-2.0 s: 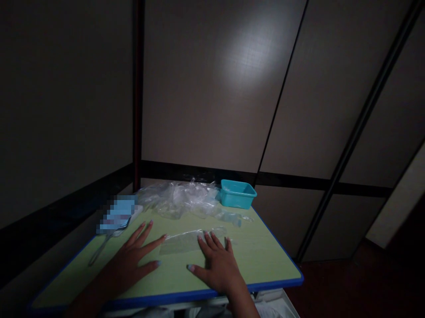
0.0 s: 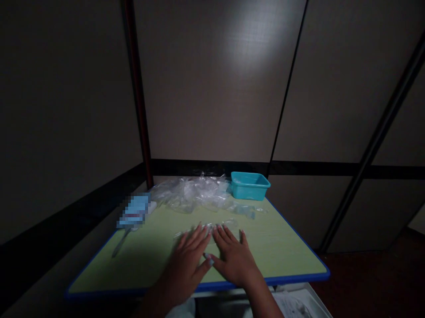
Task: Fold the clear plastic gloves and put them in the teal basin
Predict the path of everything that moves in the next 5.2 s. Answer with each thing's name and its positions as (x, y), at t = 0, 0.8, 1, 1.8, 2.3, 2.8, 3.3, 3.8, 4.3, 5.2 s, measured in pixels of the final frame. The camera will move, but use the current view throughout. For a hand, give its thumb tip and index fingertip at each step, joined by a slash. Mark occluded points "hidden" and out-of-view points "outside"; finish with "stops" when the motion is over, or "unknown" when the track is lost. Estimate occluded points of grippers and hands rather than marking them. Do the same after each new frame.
clear plastic glove: (209, 231) (209, 231) (209, 231) (209, 231) (209, 231) (209, 231) (201, 236) (201, 237) (200, 237) (207, 234)
left hand: (207, 257)/(210, 232) (191, 245)/(189, 228) (185, 245)/(182, 226) (187, 246)/(182, 226) (186, 246)/(182, 227) (181, 232)/(177, 230) (187, 238)/(177, 237) (182, 232)/(175, 240) (178, 232)/(172, 238) (196, 256)/(204, 244)

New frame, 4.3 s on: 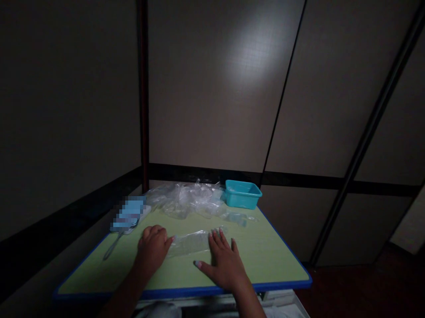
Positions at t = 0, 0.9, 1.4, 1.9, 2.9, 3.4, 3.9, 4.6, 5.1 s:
clear plastic glove: (193, 242) (201, 239) (201, 239) (209, 238) (210, 240) (200, 241) stops
left hand: (172, 236)/(166, 242) (189, 261)/(197, 249) (190, 261)/(198, 248) (205, 237)/(207, 233) (208, 236)/(202, 242) (197, 221)/(197, 224) (200, 239)/(198, 230) (201, 232)/(199, 231) (202, 229)/(195, 232)
right hand: (200, 262)/(211, 234) (202, 263)/(208, 235) (205, 258)/(207, 235) (223, 221)/(227, 216) (221, 230)/(225, 229) (223, 228)/(222, 226) (222, 229)/(223, 226) (223, 229)/(224, 227) (225, 229)/(225, 229)

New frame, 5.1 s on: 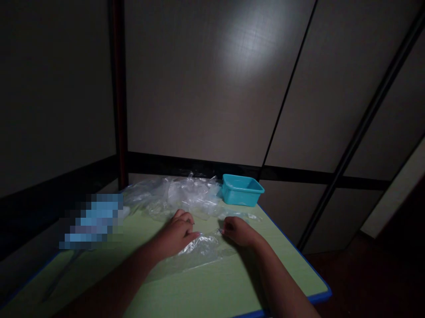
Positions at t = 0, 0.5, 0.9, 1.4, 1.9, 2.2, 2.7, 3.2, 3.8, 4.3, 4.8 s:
clear plastic glove: (198, 252) (196, 253) (200, 254) (209, 249) (209, 250) (211, 250) (212, 249) (211, 247) (203, 246) stops
left hand: (199, 235)/(189, 240) (198, 241)/(187, 245) (203, 238)/(200, 237) (201, 259)/(207, 251) (202, 260)/(211, 248) (203, 262)/(213, 248) (202, 262)/(212, 247) (203, 264)/(212, 248) (200, 238)/(206, 226) (196, 230)/(196, 231) (185, 221)/(180, 221)
right hand: (225, 233)/(226, 233) (225, 232)/(226, 233) (226, 232)/(226, 233) (231, 229)/(230, 229) (222, 238)/(226, 228) (222, 237)/(227, 233) (223, 233)/(222, 231) (225, 231)/(225, 231) (232, 230)/(229, 229) (231, 228)/(230, 228) (230, 218)/(230, 218)

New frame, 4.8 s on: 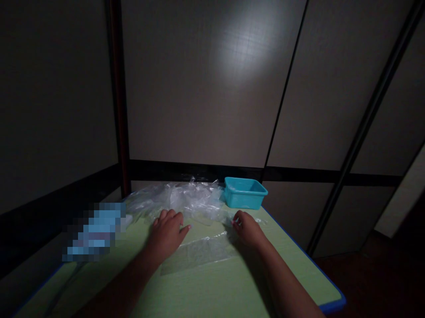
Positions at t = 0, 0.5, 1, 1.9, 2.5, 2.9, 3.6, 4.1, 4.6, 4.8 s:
clear plastic glove: (202, 251) (202, 251) (202, 251) (216, 249) (216, 243) (217, 241) (217, 241) (218, 237) (220, 231) (216, 228)
left hand: (188, 227)/(182, 227) (194, 258)/(182, 245) (203, 247)/(201, 240) (210, 270)/(211, 260) (206, 263)/(210, 253) (207, 262)/(211, 255) (208, 262)/(212, 255) (210, 268)/(216, 253) (215, 282)/(223, 249) (215, 282)/(223, 248)
right hand: (233, 223)/(234, 222) (203, 248)/(198, 226) (225, 222)/(223, 219) (235, 229)/(238, 230) (241, 235)/(248, 238) (242, 237)/(245, 238) (234, 225)/(237, 227) (234, 215)/(238, 220) (230, 210)/(233, 215) (225, 209)/(228, 215)

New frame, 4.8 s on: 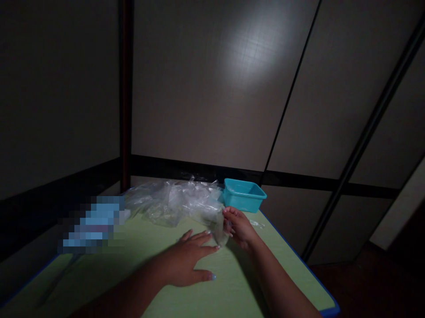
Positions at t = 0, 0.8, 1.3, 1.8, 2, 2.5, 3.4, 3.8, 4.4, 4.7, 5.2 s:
clear plastic glove: (216, 227) (202, 236) (198, 235) (196, 236) (194, 236) (196, 234) (194, 241) (190, 243) (186, 244) stops
left hand: (210, 283)/(220, 249) (213, 283)/(222, 249) (210, 283)/(218, 246) (209, 286)/(216, 241) (209, 286)/(215, 241) (206, 283)/(214, 245) (183, 265)/(185, 214) (180, 266)/(187, 216) (181, 245)/(184, 206) (176, 242)/(177, 208) (179, 248)/(179, 211)
right hand: (224, 210)/(226, 216) (224, 213)/(215, 205) (211, 248)/(211, 220) (216, 247)/(205, 221) (215, 245)/(203, 219) (217, 245)/(204, 221) (219, 246)/(202, 220) (204, 248)/(191, 244) (200, 249)/(193, 244) (199, 246)/(200, 249) (201, 247)/(201, 250)

